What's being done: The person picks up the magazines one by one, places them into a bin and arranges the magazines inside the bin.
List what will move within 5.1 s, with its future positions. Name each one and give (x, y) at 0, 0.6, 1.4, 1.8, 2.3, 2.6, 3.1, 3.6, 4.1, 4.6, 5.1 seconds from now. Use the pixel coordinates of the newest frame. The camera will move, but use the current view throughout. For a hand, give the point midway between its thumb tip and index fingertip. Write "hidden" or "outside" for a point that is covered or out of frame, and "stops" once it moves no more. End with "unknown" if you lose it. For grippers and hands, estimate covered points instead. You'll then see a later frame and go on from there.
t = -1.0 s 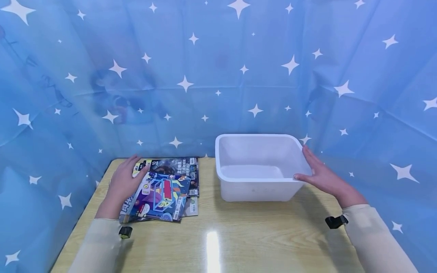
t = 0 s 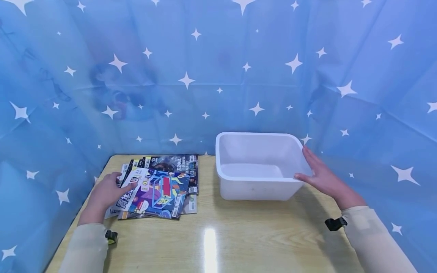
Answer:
colorful purple magazine with white title band: (154, 193) (154, 192) (153, 192) (154, 193) (154, 189) (154, 186) (156, 186) (158, 174) (159, 160) (173, 149) (194, 140)
left hand: (131, 179) (137, 183) (137, 179) (138, 178) (137, 171) (138, 166) (141, 165) (135, 158) (128, 147) (141, 136) (164, 128)

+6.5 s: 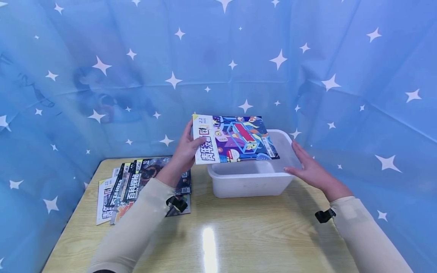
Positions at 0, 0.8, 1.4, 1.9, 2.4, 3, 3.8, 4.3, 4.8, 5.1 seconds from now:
colorful purple magazine with white title band: (234, 138) (246, 138) (249, 139) (251, 144) (242, 153) (242, 167) stops
left hand: (204, 126) (218, 125) (223, 126) (227, 128) (235, 128) (233, 129) (216, 134) (182, 144) (161, 155) (148, 162)

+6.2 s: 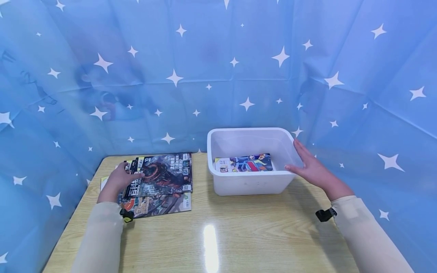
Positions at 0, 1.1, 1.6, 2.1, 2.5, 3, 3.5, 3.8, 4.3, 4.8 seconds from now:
dark magazine with red ring artwork: (160, 175) (160, 174) (161, 174) (163, 173) (165, 174) (165, 170) (158, 161) (155, 156) (151, 151) (150, 149)
left hand: (138, 169) (143, 174) (143, 172) (141, 170) (142, 170) (140, 167) (132, 162) (128, 158) (122, 155) (121, 153)

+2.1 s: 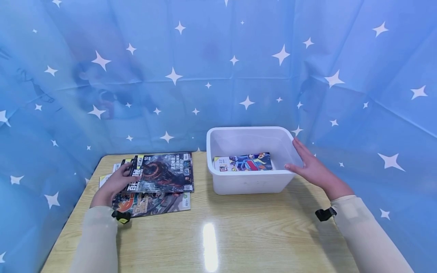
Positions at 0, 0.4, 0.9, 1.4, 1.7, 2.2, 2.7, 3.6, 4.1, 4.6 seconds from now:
dark magazine with red ring artwork: (162, 173) (164, 174) (164, 170) (157, 161) (154, 156) (149, 150) (148, 148) (148, 144) (154, 139) (163, 138)
left hand: (140, 169) (141, 169) (139, 166) (131, 161) (126, 157) (121, 154) (120, 152) (117, 146) (122, 141) (132, 138)

